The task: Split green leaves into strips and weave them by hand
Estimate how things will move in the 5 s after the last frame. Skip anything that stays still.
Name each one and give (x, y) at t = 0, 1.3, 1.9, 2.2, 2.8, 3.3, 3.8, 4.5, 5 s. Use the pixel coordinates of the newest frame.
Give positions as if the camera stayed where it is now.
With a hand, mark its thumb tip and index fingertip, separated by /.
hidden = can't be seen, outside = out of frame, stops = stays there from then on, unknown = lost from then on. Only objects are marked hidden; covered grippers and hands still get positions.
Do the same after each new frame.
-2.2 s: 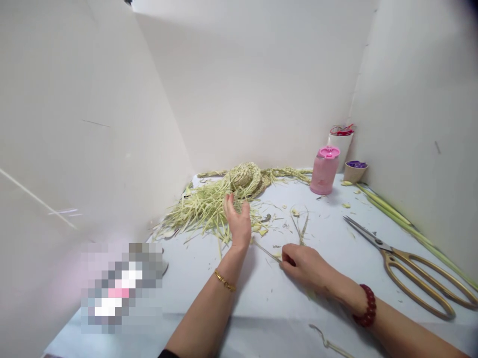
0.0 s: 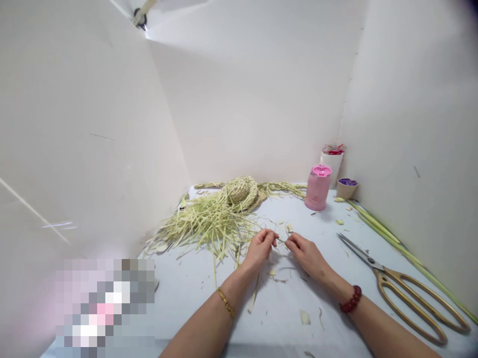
thin pale leaf strip: (281, 241) (293, 258) (297, 253) (289, 247) (287, 248) (284, 245) (284, 242) (288, 252) (284, 250)
left hand: (276, 233)/(278, 238) (293, 262)/(294, 272) (293, 253)/(293, 261) (286, 242)/(285, 250) (291, 245)/(288, 255) (288, 245)/(287, 249) (285, 246)/(284, 242) (285, 253)/(287, 257) (290, 255)/(292, 257)
right hand: (288, 241)/(292, 251) (289, 240)/(289, 245) (298, 231)/(301, 238) (292, 238)/(286, 238) (290, 243)/(289, 249) (288, 244)/(286, 250) (291, 240)/(287, 241) (286, 248)/(293, 263) (284, 247)/(290, 253)

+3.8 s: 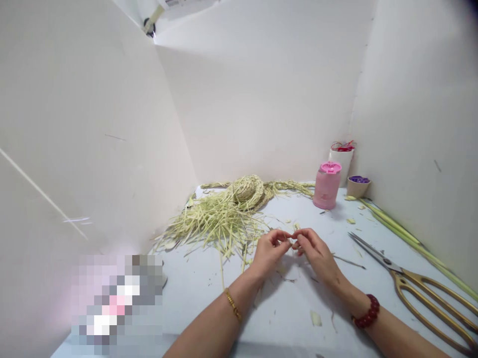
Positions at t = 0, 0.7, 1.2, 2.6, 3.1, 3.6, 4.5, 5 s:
thin pale leaf strip: (292, 240) (296, 250) (292, 247) stops
left hand: (293, 243)/(292, 239) (293, 251)/(295, 255) (298, 253)/(300, 255) (296, 245)/(290, 248) (292, 245)/(285, 246) (292, 248)/(287, 244) (288, 249)/(291, 249) (290, 247)/(291, 249)
right hand: (299, 237)/(295, 239) (293, 245)/(301, 261) (292, 244)/(298, 251) (298, 242)/(290, 238) (297, 244)/(296, 248) (294, 245)/(293, 247) (296, 246)/(296, 251) (297, 246)/(295, 250)

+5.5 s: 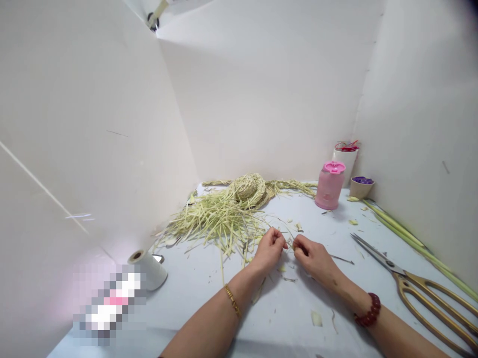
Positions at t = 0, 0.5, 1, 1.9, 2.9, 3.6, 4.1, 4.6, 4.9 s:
thin pale leaf strip: (290, 244) (292, 241) (299, 242) (292, 239) (291, 243) (290, 234) (296, 246) (300, 245) (297, 234)
left hand: (286, 239)/(283, 241) (286, 239)/(283, 246) (241, 210)/(239, 209) (281, 225)/(281, 224) (292, 234)/(289, 238) (263, 219)/(260, 223) (300, 246)/(293, 248) (302, 250)/(298, 254) (284, 231)/(284, 228)
right hand: (298, 251)/(299, 254) (299, 241)/(297, 240) (312, 229)/(311, 233) (298, 240)/(301, 248) (294, 247)/(297, 256) (314, 239)/(310, 242) (298, 239)/(291, 236) (303, 233)/(307, 239) (319, 220)/(319, 225)

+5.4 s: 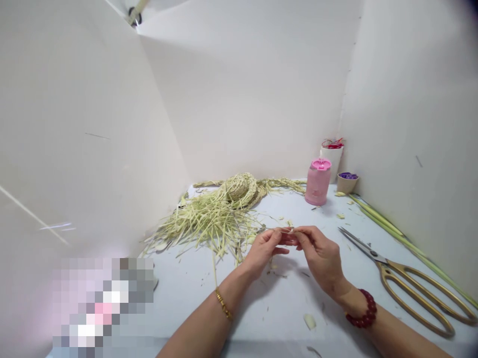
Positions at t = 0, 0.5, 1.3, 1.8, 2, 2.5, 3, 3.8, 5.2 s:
thin pale leaf strip: (288, 232) (281, 242) (284, 246) (284, 251) (284, 252) (286, 258) (286, 263) (284, 252) (287, 253)
left hand: (284, 231)/(293, 234) (277, 228)/(274, 233) (287, 246)/(283, 250) (284, 243)/(288, 248) (285, 243)/(290, 246) (282, 243)/(289, 245) (285, 244)/(287, 247) (280, 243)/(281, 248) (284, 249)/(286, 252)
right hand: (298, 235)/(295, 235) (288, 244)/(285, 250) (289, 243)/(287, 250) (285, 235)/(289, 246) (285, 236)/(289, 245) (284, 239)/(285, 246) (283, 243)/(285, 248) (285, 242)/(287, 247) (286, 243)/(291, 252)

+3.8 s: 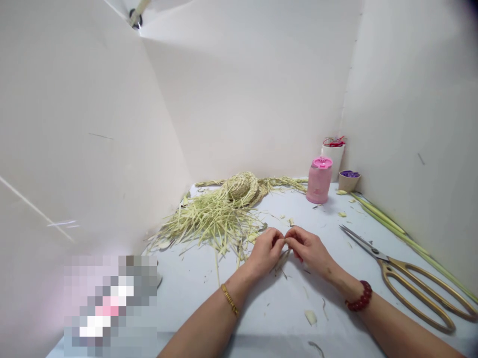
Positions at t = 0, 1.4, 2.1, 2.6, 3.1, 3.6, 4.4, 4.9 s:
thin pale leaf strip: (285, 250) (289, 250) (286, 248) (286, 251) (290, 247) (290, 249) (277, 240) (279, 236)
left hand: (282, 240)/(283, 245) (286, 246)/(287, 249) (282, 235)/(280, 235) (282, 241)/(284, 242) (281, 241)/(282, 242) (283, 242)/(283, 246) (262, 221)/(262, 229) (273, 228)/(273, 230)
right hand: (287, 240)/(289, 244) (288, 241)/(293, 250) (288, 238)/(294, 245) (286, 242)/(288, 248) (297, 241)/(297, 244) (292, 242)/(292, 244) (285, 247)/(284, 253) (284, 238)/(285, 244)

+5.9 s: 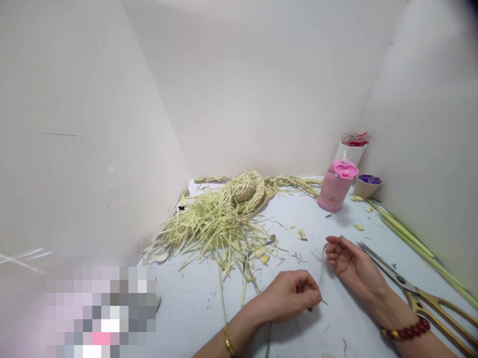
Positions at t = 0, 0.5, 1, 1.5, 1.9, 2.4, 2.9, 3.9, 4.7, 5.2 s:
tapered green leaf: hidden hidden hidden hidden hidden hidden (369, 214) hidden (371, 240) (297, 245)
yellow-green leaf with cut end: (404, 230) (404, 230) (404, 230) (389, 211) (372, 219) (383, 235) stops
left hand: (319, 300)/(320, 301) (238, 227)/(229, 213) (278, 250)/(280, 237) (282, 248)/(283, 241) (281, 248)/(284, 245) (284, 250)/(288, 251) (286, 251)/(289, 254) (289, 253)/(292, 256) (290, 253)/(293, 251) (302, 263)/(299, 263)
right hand: (337, 240)/(329, 240) (330, 241)/(327, 236) (317, 242)/(312, 250) (395, 225)/(391, 224) (391, 231)/(381, 230) (396, 225)/(388, 224) (373, 205)/(371, 207) unknown

